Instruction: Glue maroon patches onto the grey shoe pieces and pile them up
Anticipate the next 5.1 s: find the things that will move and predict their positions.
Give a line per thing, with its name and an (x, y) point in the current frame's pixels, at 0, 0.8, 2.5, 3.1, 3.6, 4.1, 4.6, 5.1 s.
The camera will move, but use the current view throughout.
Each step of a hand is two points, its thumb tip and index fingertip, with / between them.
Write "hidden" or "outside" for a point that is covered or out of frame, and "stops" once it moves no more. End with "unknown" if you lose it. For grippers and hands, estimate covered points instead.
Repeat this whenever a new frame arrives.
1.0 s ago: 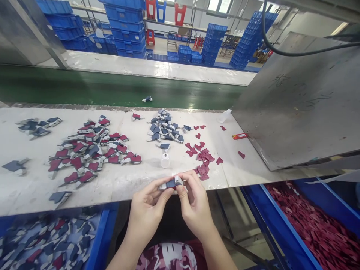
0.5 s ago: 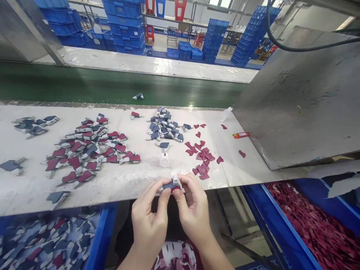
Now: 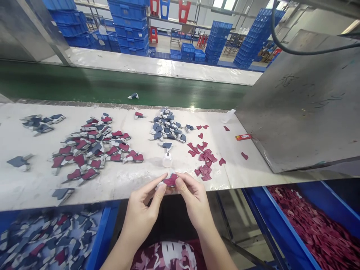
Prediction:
clear plastic glue bottle: (167, 160) (167, 160) (191, 178) (185, 176) (182, 175) (185, 177) (186, 179) (180, 176)
grey shoe piece with maroon patch: (170, 181) (132, 176) (79, 129) stops
grey shoe piece: hidden hidden (144, 129) (159, 172) stops
left hand: (165, 186)/(167, 174) (131, 181)/(131, 173) (139, 123)/(144, 125) (160, 175)/(158, 173) stops
right hand: (178, 178)/(168, 176) (136, 174)/(126, 169) (179, 182)/(187, 171) (180, 175)/(182, 171) (178, 174)/(179, 170) (182, 175)/(182, 172) (183, 176)/(183, 174) (177, 174)/(175, 173)

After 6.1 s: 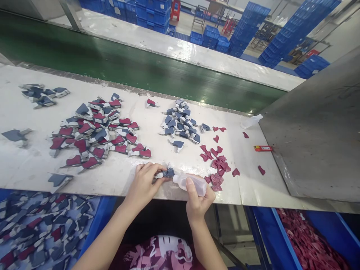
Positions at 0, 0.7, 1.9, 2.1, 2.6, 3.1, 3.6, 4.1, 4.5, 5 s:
clear plastic glue bottle: (191, 184) (181, 157) stops
grey shoe piece: (166, 173) (166, 170) (182, 187) (181, 187) (182, 185) (181, 184) (185, 193) (182, 193) (181, 191) (181, 188)
left hand: (166, 176)/(165, 172) (167, 175)/(164, 170) (173, 195)/(179, 182) (174, 195)/(179, 183) (174, 195)/(178, 181) (178, 193)/(178, 181) (182, 203)/(185, 189) (180, 197)/(180, 186) (179, 195)/(180, 191) (181, 191)/(182, 186)
right hand: (190, 180)/(187, 178) (193, 170)/(207, 160) (186, 189)/(187, 189) (184, 189)/(185, 189) (186, 187)/(186, 186) (187, 187)/(184, 188) (193, 194)/(185, 188) (191, 200)/(188, 190) (187, 193)/(183, 186) (198, 182)/(180, 182)

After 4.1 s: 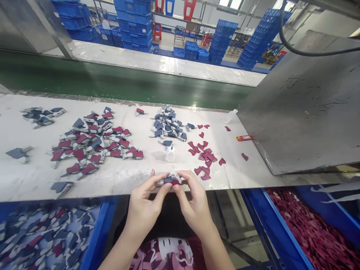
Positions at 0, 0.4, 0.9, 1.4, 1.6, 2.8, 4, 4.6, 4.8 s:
clear plastic glue bottle: (170, 154) (170, 154) (170, 154) (170, 154) (170, 154) (198, 177) (191, 176) (197, 180) (197, 181)
grey shoe piece: (170, 180) (170, 180) (170, 178) (141, 176) (62, 154) hidden hidden hidden hidden
maroon patch: (175, 182) (175, 185) (170, 177) (141, 178) (63, 153) hidden hidden hidden hidden
grey shoe piece: hidden hidden hidden hidden hidden (153, 136) (167, 174) stops
left hand: (168, 183)/(169, 175) (167, 182)/(170, 181) (169, 178)/(171, 177) (135, 177)/(137, 173) (57, 158)/(61, 151) (151, 138)/(153, 138) (167, 176)/(166, 173) stops
right hand: (177, 184)/(174, 176) (175, 181)/(172, 176) (183, 170)/(170, 174) (151, 177)/(143, 172) (168, 172)/(162, 164) (190, 174)/(198, 166) (186, 171)/(187, 172) (194, 173)/(193, 178) (191, 174)/(190, 176)

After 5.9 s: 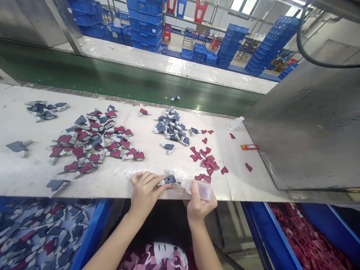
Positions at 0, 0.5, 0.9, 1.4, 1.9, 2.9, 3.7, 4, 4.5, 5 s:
clear plastic glue bottle: (197, 188) (199, 179) (180, 164) stops
grey shoe piece: (169, 179) (168, 178) (168, 177) (168, 177) (168, 177) (175, 188) (176, 195) (174, 194) (173, 190) (140, 182)
maroon patch: hidden hidden hidden hidden (212, 155) (178, 192) (179, 202) (178, 200) (156, 191) (139, 184)
grey shoe piece: (175, 98) (175, 98) (175, 98) (169, 84) hidden hidden hidden hidden hidden hidden
left hand: (170, 183)/(167, 179) (170, 181)/(166, 170) (154, 95)/(149, 90) (167, 90)/(159, 90) (168, 151)/(164, 143) (172, 200)/(172, 191) (173, 204)/(173, 189) (174, 204)/(174, 189) (167, 198)/(173, 190) (143, 186)/(142, 179)
right hand: (194, 182)/(192, 185) (195, 175)/(198, 172) (177, 166)/(189, 162) (211, 148)/(211, 144) (212, 155)/(209, 157) (181, 197)/(179, 197) (185, 196)/(178, 190) (184, 197)/(177, 189) (174, 192)/(172, 188) (143, 184)/(143, 179)

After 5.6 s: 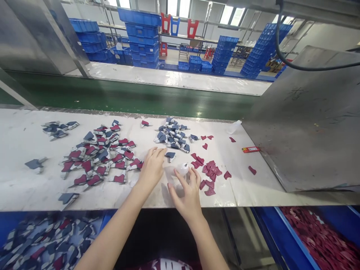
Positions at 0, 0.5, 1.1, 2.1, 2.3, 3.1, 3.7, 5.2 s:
clear plastic glue bottle: (181, 172) (203, 191) (194, 193) (198, 197) (195, 196) (189, 193) (188, 173) (175, 168)
grey shoe piece: (169, 155) (169, 177) (170, 183) (170, 183) (170, 183) (169, 183) (170, 183) (172, 187)
left hand: (161, 159)/(168, 151) (165, 173)/(170, 174) (169, 186)/(169, 183) (169, 187)/(169, 183) (168, 186)/(169, 183) (165, 186)/(169, 183) (168, 186)/(168, 184) (169, 193)/(172, 182)
right hand: (173, 184)/(173, 171) (191, 191)/(202, 183) (189, 189)/(193, 185) (194, 193)/(196, 190) (191, 192)/(192, 190) (186, 190)/(187, 188) (184, 176)/(194, 175) (175, 188)/(176, 184)

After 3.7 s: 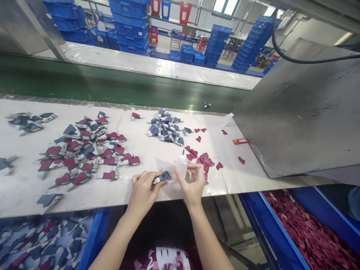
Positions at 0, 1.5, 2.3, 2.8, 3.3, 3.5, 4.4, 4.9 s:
clear plastic glue bottle: (182, 167) (168, 161) stops
grey shoe piece: (164, 177) (167, 181) (167, 182) (168, 188) (157, 184) (155, 182) (133, 184) (130, 181)
maroon patch: hidden (165, 184) (170, 186) (164, 184) (158, 182) (156, 181) (134, 183) (131, 180)
grey shoe piece: (207, 105) (207, 105) (207, 105) (207, 105) (207, 105) (207, 105) (207, 105) (132, 94)
left hand: (162, 180)/(162, 178) (164, 187)/(166, 176) (165, 187)/(165, 179) (162, 193)/(167, 187) (156, 185)/(156, 184) (150, 184)/(152, 182) (138, 100)/(135, 96) (139, 101)/(136, 97)
right hand: (178, 169)/(188, 168) (170, 182)/(170, 178) (173, 185)/(174, 176) (177, 190)/(169, 182) (163, 179)/(153, 185) (152, 183)/(150, 175) (132, 184)/(134, 180) (143, 184)/(141, 177)

